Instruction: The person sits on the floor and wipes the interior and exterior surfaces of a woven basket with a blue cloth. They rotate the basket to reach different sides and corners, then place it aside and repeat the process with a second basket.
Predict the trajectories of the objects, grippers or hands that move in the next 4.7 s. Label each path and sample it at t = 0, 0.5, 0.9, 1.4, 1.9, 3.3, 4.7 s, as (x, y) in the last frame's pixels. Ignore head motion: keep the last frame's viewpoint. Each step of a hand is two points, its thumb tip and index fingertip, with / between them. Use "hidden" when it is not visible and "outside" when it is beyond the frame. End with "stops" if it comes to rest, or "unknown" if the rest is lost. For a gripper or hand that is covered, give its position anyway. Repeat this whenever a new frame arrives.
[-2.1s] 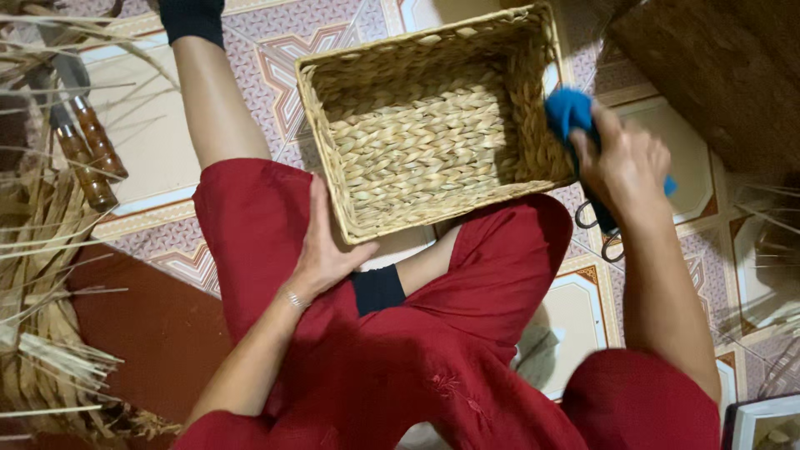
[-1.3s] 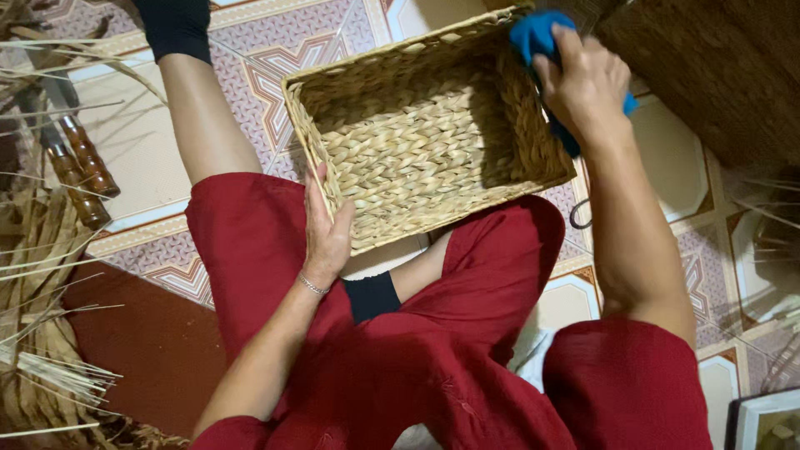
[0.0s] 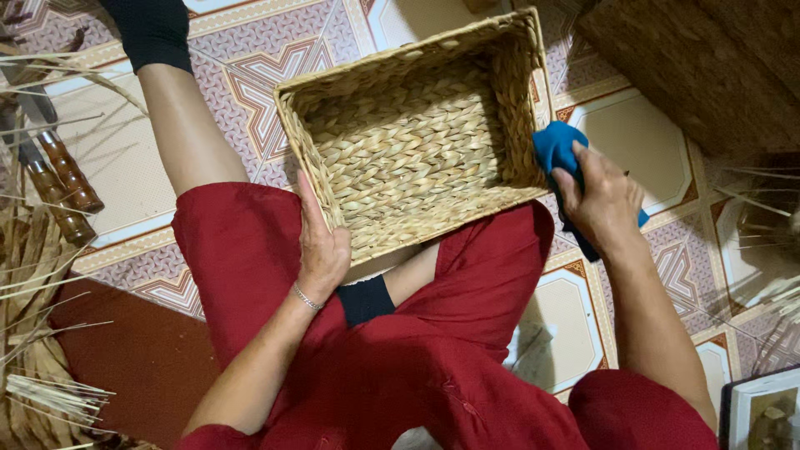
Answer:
rectangular woven basket: (415, 135) (417, 140) (418, 137) (425, 138) (423, 137) (437, 145) (402, 83)
blue cloth: (562, 153) (520, 36) (566, 153) (424, 220) (541, 166) (606, 133) (290, 220)
left hand: (335, 224)/(296, 168) (333, 230)/(293, 170) (346, 216)/(301, 169) (344, 203)/(302, 165) (340, 193)/(304, 155) (347, 184)/(345, 199) (251, 79)/(263, 122)
right hand: (555, 172)/(575, 146) (520, 48)/(541, 16) (554, 168)/(583, 139) (416, 245)/(424, 214) (538, 184)/(559, 160) (604, 150)/(638, 123) (313, 250)/(287, 216)

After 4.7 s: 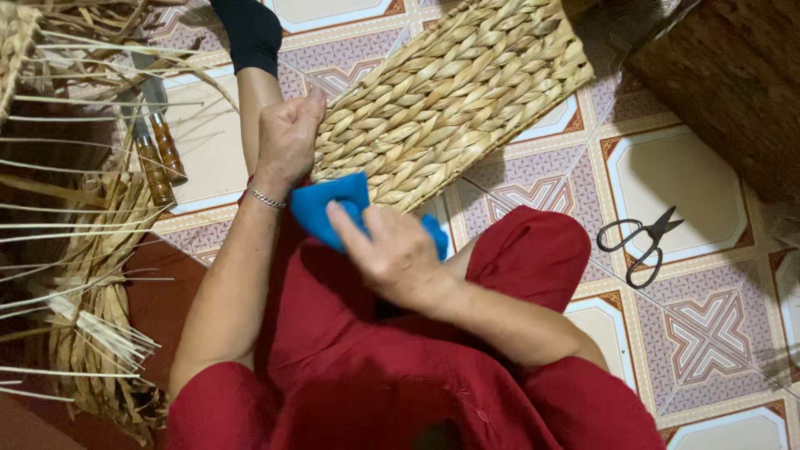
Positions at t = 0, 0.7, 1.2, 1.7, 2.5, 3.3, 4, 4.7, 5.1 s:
rectangular woven basket: (450, 103) (457, 103) (449, 117) (453, 101) (440, 98) (425, 105) (428, 135) (455, 143) (457, 144)
blue cloth: (338, 210) (387, 112) (571, 21) (342, 229) (466, 73) (592, 69) (596, 96) (362, 152) (514, 54)
left hand: (320, 91)/(324, 129) (282, 78)/(344, 116) (349, 107)/(357, 149) (327, 92)/(326, 129) (313, 88)/(326, 110) (266, 122)/(263, 101) (326, 206)/(326, 201) (351, 193)/(336, 177) (364, 194)/(344, 173)
right hand: (354, 241)/(336, 204) (412, 146)/(400, 103) (573, 38)/outside (371, 256)/(345, 223) (482, 104)/(488, 58) (610, 49)/(613, 40) (603, 87)/(619, 73) (371, 187)/(358, 158) (530, 74)/(532, 36)

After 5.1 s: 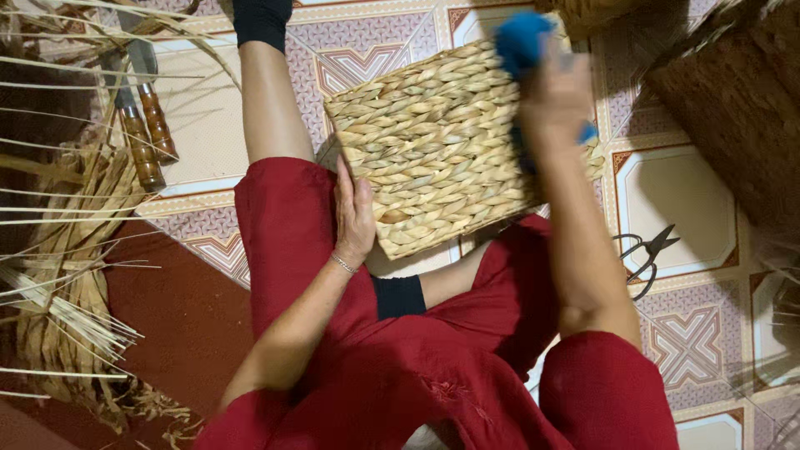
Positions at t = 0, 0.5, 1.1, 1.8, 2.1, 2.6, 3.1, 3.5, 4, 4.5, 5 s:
rectangular woven basket: (460, 138) (471, 127) (439, 140) (437, 143) (440, 144) (439, 140) (450, 134) (444, 137) (446, 137) (450, 144) (469, 142)
blue cloth: (528, 50) (370, 94) (578, 112) (586, 147) (404, 210) (586, 133) (404, 194) (574, 113) (438, 176) (600, 110) (343, 140)
left hand: (362, 183)/(340, 158) (360, 174)/(339, 147) (352, 172)/(332, 148) (340, 164)/(326, 140) (338, 165)/(321, 141) (348, 167)/(334, 147) (345, 169)/(329, 149) (351, 170)/(335, 148) (344, 171)/(326, 150) (411, 248)/(336, 183) (426, 273)/(404, 205)
right hand: (541, 72)/(549, 33) (376, 126)/(374, 87) (566, 134)/(602, 109) (582, 169)/(614, 145) (414, 243)/(411, 210) (580, 155)/(610, 128) (422, 219)/(412, 190) (566, 136)/(602, 109) (452, 204)/(449, 169) (590, 124)/(640, 85) (360, 173)/(346, 130)

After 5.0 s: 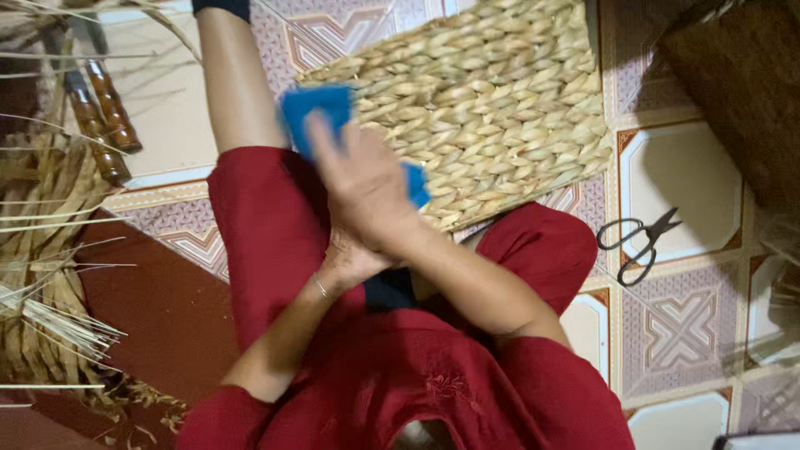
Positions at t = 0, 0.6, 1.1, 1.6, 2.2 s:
rectangular woven basket: (462, 115) (462, 111) (474, 91) (488, 77) (494, 73)
blue cloth: (320, 120) (588, 4) (377, 169) (619, 77) (628, 87)
left hand: (417, 257)/(393, 186) (422, 234)/(337, 159) (417, 220)/(332, 147) (334, 155)/(333, 132) (357, 134)/(358, 115)
right hand: (342, 156)/(322, 110) (588, 30)/outside (411, 198)/(381, 167) (601, 118)/(634, 82) (624, 118)/(651, 87)

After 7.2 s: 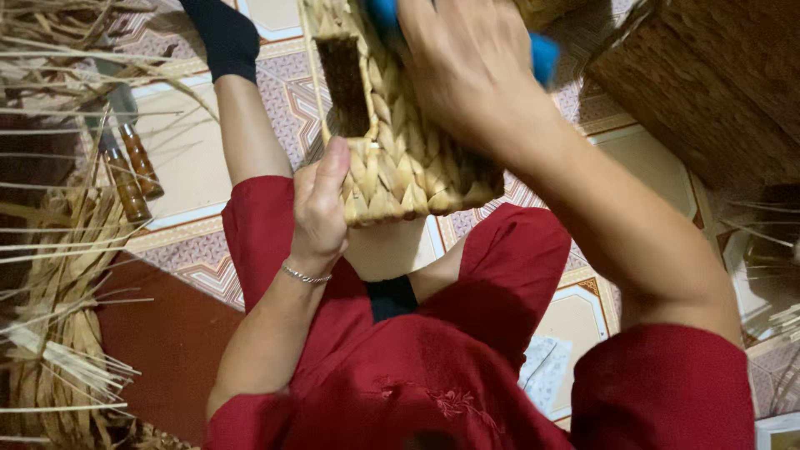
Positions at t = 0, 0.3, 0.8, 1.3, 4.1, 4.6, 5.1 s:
rectangular woven basket: (406, 112) (411, 91) (421, 113) (429, 131) (440, 145) (438, 138) (437, 145)
blue cloth: (394, 15) (438, 140) (508, 98) (559, 67) (418, 75) (421, 136) (537, 78)
left hand: (331, 146)/(370, 161) (348, 134)/(382, 166) (359, 217)/(378, 184) (344, 111)/(348, 157) (368, 137)/(416, 139) (364, 140)/(409, 141) (371, 145)/(416, 140)
right hand: (425, 37)/(416, 11) (461, 167)/(446, 121) unknown

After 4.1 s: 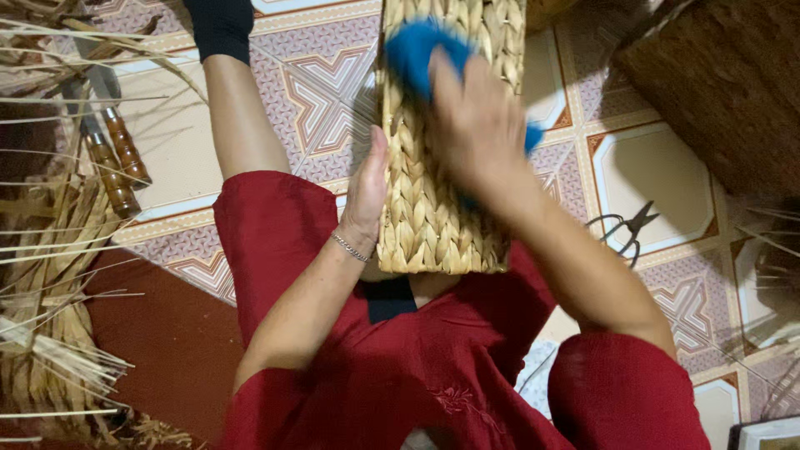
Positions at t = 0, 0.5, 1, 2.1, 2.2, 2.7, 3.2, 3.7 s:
rectangular woven basket: (450, 135) (447, 127) (447, 136) (451, 144) (452, 148) (446, 143) (441, 158) (434, 159)
blue cloth: (429, 56) (429, 127) (562, 63) (420, 74) (410, 75) (450, 162) (486, 108) (485, 234)
left hand: (371, 125)/(423, 126) (366, 128)/(416, 128) (374, 134)/(423, 128) (370, 133)/(420, 130) (371, 129)/(418, 128) (366, 123)/(406, 112) (362, 130)/(412, 119) (362, 131)/(410, 119)
right hand: (448, 102)/(441, 56) (457, 143)/(450, 109) (485, 16)/outside unknown

